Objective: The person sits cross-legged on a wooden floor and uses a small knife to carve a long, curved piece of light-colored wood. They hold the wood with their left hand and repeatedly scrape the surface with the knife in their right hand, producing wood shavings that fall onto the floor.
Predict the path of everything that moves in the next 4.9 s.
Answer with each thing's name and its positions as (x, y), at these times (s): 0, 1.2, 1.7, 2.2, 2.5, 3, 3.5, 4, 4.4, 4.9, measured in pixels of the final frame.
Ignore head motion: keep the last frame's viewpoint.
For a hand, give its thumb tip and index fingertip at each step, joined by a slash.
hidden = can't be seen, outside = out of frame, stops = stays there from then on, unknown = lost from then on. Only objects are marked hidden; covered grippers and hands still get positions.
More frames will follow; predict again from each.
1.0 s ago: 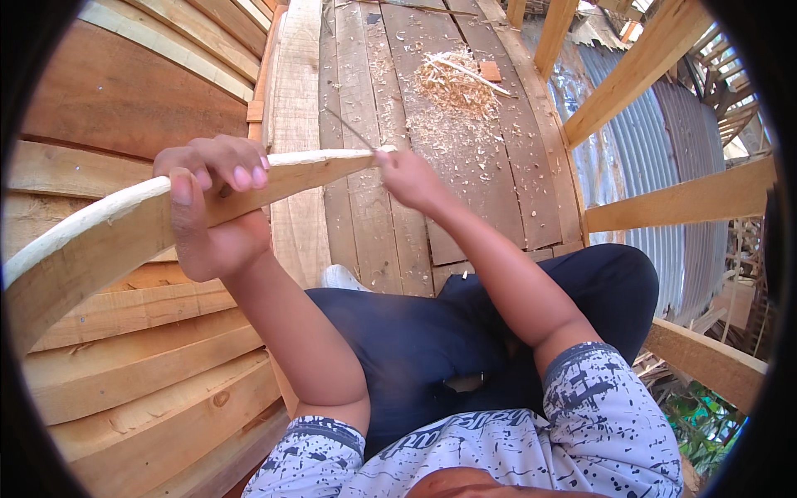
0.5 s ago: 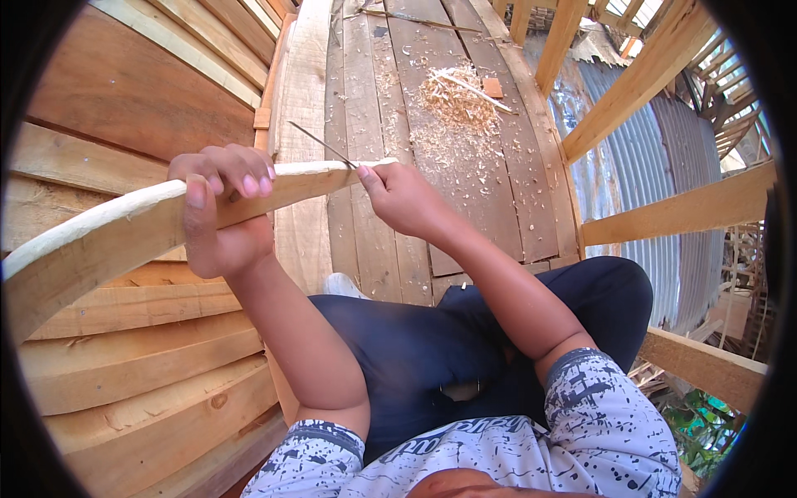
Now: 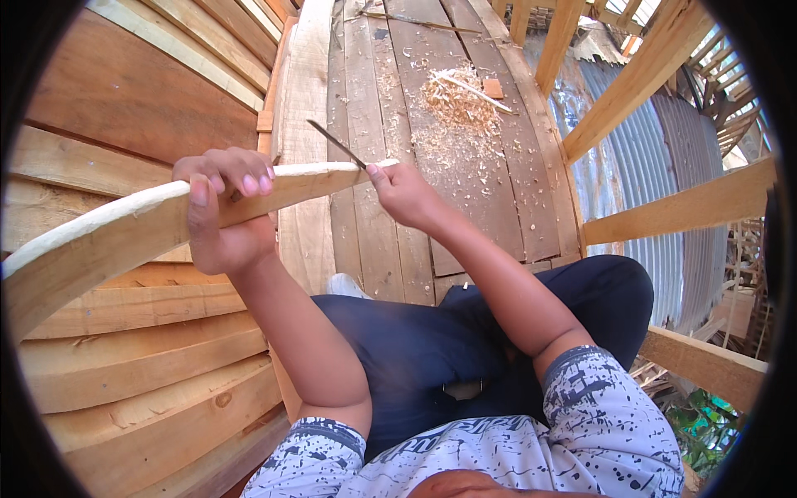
long light-colored wooden slat: (243, 202) (227, 160) (222, 114) (321, 6) (308, 4) (306, 7) (339, 1) outside (297, 15) outside
small carving knife: (351, 156) (382, 151) (344, 133) (387, 116) (383, 116) (403, 92) (389, 112) (387, 107) stops
left hand: (193, 190)/(215, 191) (228, 152)/(252, 145) (250, 97)/(266, 93) outside outside outside outside outside outside outside
right hand: (371, 171)/(383, 194) (389, 161)/(404, 189) (368, 151)/(379, 175) (397, 134)/(398, 163) (396, 130)/(400, 162) (404, 116)/(402, 143) (401, 129)/(400, 156) (396, 127)/(393, 149) (391, 123)/(393, 152) (395, 124)/(398, 155)

